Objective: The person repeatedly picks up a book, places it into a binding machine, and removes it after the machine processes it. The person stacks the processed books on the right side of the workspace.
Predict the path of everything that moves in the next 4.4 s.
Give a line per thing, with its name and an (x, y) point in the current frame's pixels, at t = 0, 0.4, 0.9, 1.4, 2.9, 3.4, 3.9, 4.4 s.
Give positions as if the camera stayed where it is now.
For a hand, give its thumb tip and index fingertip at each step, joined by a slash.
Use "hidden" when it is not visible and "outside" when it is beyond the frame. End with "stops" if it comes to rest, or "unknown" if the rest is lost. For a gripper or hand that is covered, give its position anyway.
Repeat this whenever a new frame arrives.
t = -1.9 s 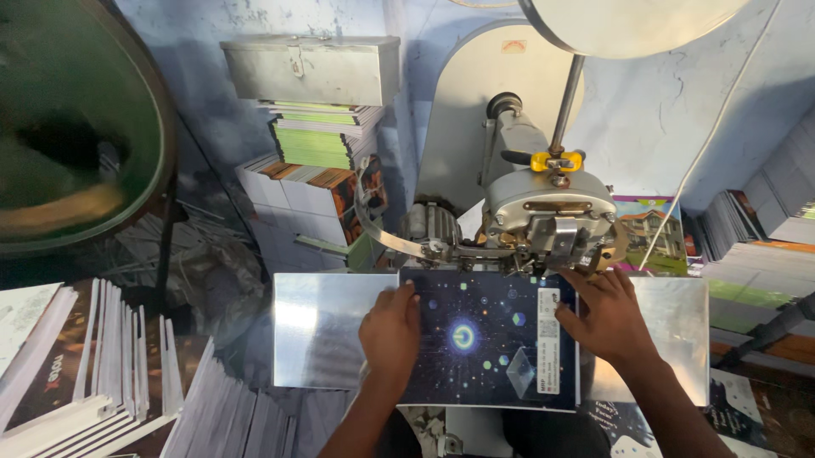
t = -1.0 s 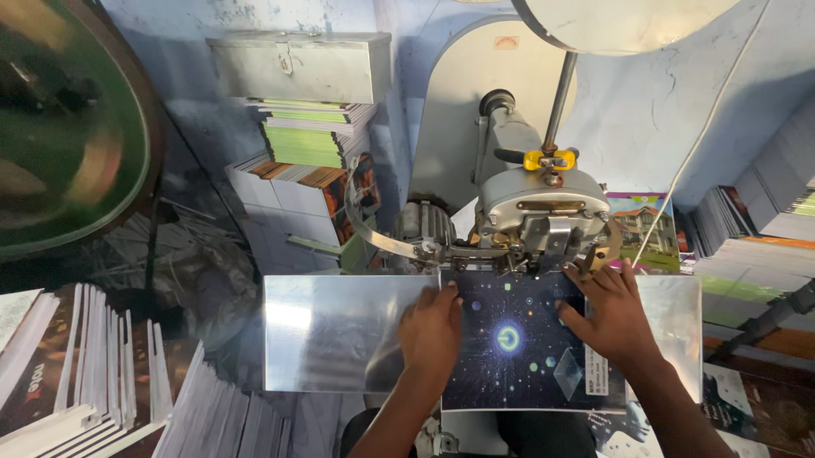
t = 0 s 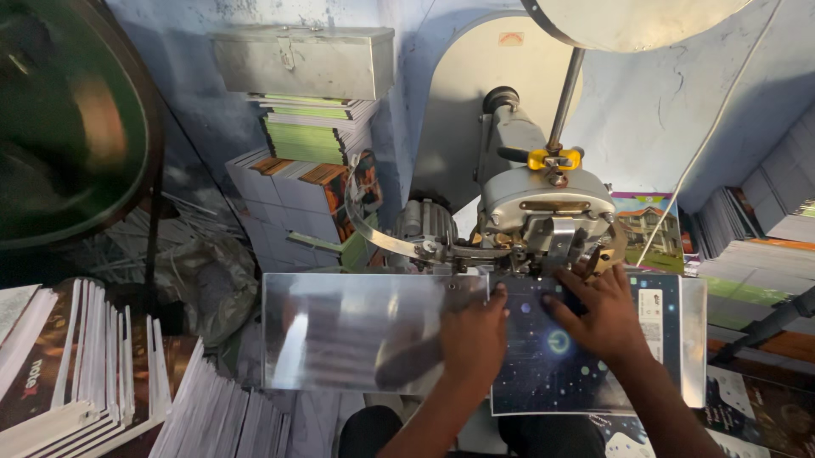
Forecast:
blue and white book with a digital face cover: (583, 343) (591, 342) (596, 346) (626, 349) outside (779, 287) outside outside
left hand: (505, 310)/(504, 287) (513, 313)/(511, 287) (516, 319)/(513, 290) (542, 349)/(533, 293) (779, 332)/(770, 309) (699, 289)/(699, 285) (714, 295)/(704, 274) (640, 334)/(638, 302)
right hand: (547, 303)/(558, 269) (556, 303)/(565, 270) (558, 308)/(568, 276) (614, 329)/(613, 274) (729, 405)/(764, 322) outside/(794, 368) outside outside

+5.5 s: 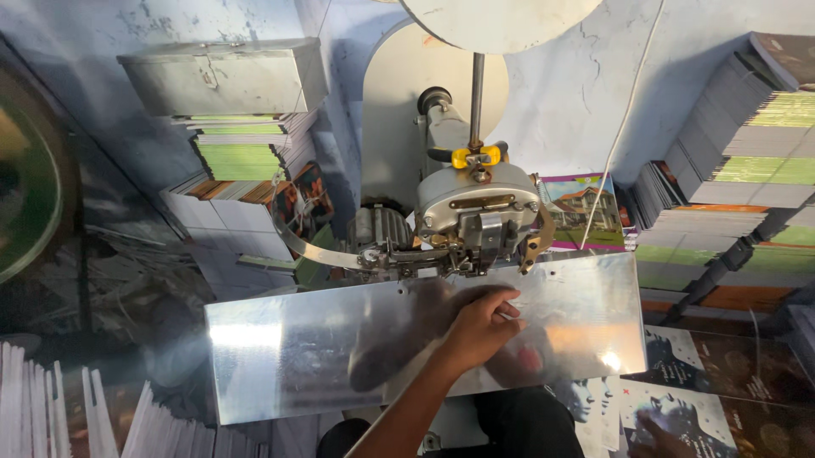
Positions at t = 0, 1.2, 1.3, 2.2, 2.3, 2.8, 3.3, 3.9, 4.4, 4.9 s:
left hand: (522, 325)/(517, 295) (466, 318)/(451, 283) (447, 318)/(433, 284) (364, 335)/(341, 302) (357, 337)/(336, 303) (335, 341)/(325, 311) (158, 382)/(118, 355) outside outside outside/(20, 452)
right hand: (645, 398)/(644, 390) (520, 332)/(525, 297) (507, 333)/(510, 297) (392, 324)/(375, 295) (379, 322)/(360, 294) (339, 327)/(328, 285) (333, 328)/(337, 283) stops

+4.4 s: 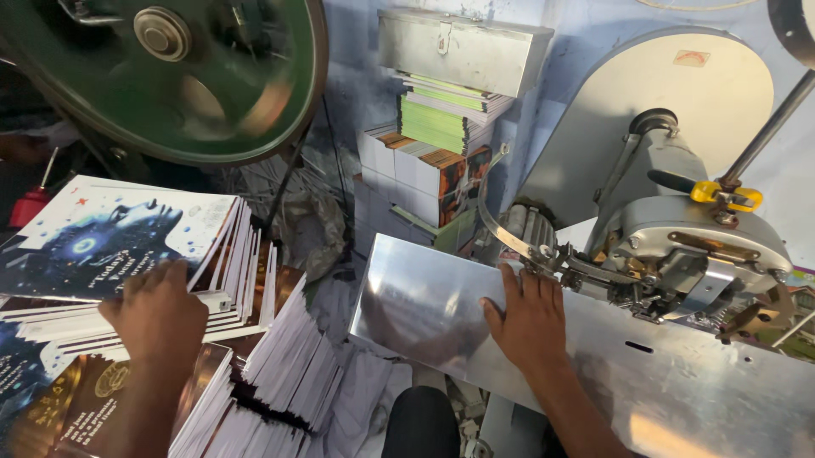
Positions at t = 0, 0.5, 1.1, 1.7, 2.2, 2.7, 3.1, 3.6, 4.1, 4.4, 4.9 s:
blue and white book with a digital face cover: (115, 239) (157, 261) (230, 276) (292, 289) (403, 304) (436, 318) (441, 319) (440, 319) (421, 302) (397, 295) (349, 274)
left hand: (179, 294)/(180, 267) (240, 295)/(249, 282) (318, 330)/(329, 313) (386, 384)/(371, 345) (374, 260)/(369, 218) (399, 279)/(397, 248) (402, 271)/(403, 246) (373, 259)/(366, 244) (330, 324)/(342, 303) (316, 333)/(324, 310) (276, 330)/(282, 311)
right hand: (484, 301)/(506, 264) (483, 299)/(504, 261) (365, 283)/(342, 298) (380, 311)/(377, 290) (483, 330)/(476, 304) (507, 342)/(498, 321) (513, 342)/(507, 318) (516, 342)/(509, 318) (502, 322)/(494, 301) (489, 312)/(487, 286) (468, 346)/(452, 303)

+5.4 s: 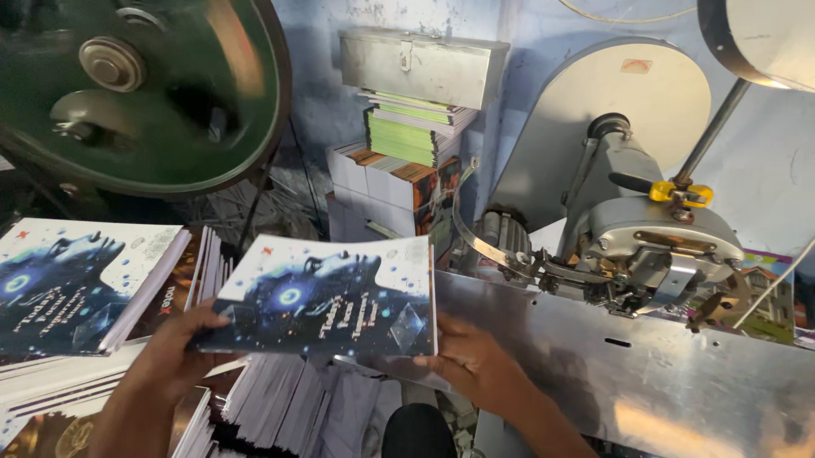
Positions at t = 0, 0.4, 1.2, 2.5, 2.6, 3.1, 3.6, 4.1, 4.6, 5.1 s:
blue and white book with a digital face cover: (326, 296) (375, 308) (419, 327) (535, 360) (538, 359) (549, 363) (553, 362) (556, 363) (598, 375) (614, 381)
left hand: (221, 316)/(241, 307) (276, 237)/(294, 252) (360, 264)/(355, 257) (463, 290)/(445, 292) (466, 291)/(448, 293) (478, 294)/(459, 292) (479, 294)/(469, 271) (486, 299)/(481, 284) (520, 315)/(523, 299) (532, 322)/(537, 302)
right hand: (423, 365)/(412, 348) (455, 317)/(442, 312) (497, 303)/(505, 330) (622, 330)/(632, 348) (626, 336)/(649, 345) (638, 340)/(649, 309) (638, 341)/(648, 304) (640, 345)/(652, 309) (631, 344)/(650, 310) (648, 347)/(667, 311)

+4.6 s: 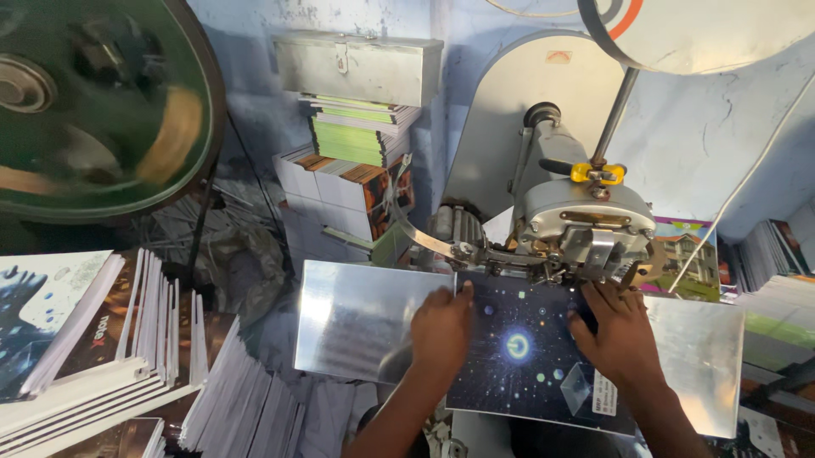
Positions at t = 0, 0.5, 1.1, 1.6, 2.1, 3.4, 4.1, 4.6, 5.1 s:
blue and white book with a digital face cover: (544, 351) (560, 355) (576, 355) (608, 359) (619, 360) (677, 362) (760, 358) outside outside
left hand: (468, 303)/(470, 287) (480, 308)/(483, 288) (497, 309)/(502, 293) (524, 322)/(532, 297) (534, 327)/(540, 299) (595, 370)/(587, 324) (720, 368)/(688, 380) (807, 358)/(800, 368) (748, 322)/(746, 336)
right hand: (572, 317)/(586, 283) (587, 318)/(601, 283) (573, 319)/(587, 284) (564, 313)/(584, 280) (574, 316)/(594, 282) (650, 341)/(664, 291) (731, 352)/(734, 337) (805, 411)/(798, 370) (733, 438)/(793, 377)

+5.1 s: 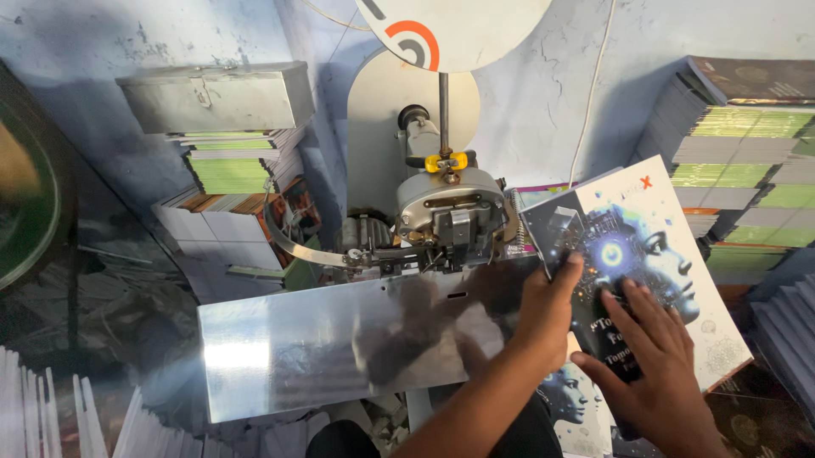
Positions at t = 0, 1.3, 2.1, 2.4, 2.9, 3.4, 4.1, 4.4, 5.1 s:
blue and white book with a digital face cover: (637, 280) (683, 290) (705, 377) (637, 371) (627, 402) (627, 402) (627, 402) hidden hidden
left hand: (576, 259)/(582, 271) (571, 248)/(570, 243) (529, 281)/(530, 268) (523, 285)/(525, 273) (498, 301)/(499, 287) (471, 307)/(465, 286) (403, 316)/(402, 301) (357, 319)/(364, 309) (292, 336)/(308, 333)
right hand: (584, 358)/(610, 295) (701, 384)/(719, 351) (715, 429)/(732, 403) (656, 409)/(668, 388) (623, 395)/(640, 387) (561, 332)/(576, 303) (456, 343)/(451, 311) (401, 345)/(392, 318) (313, 329)/(294, 290)

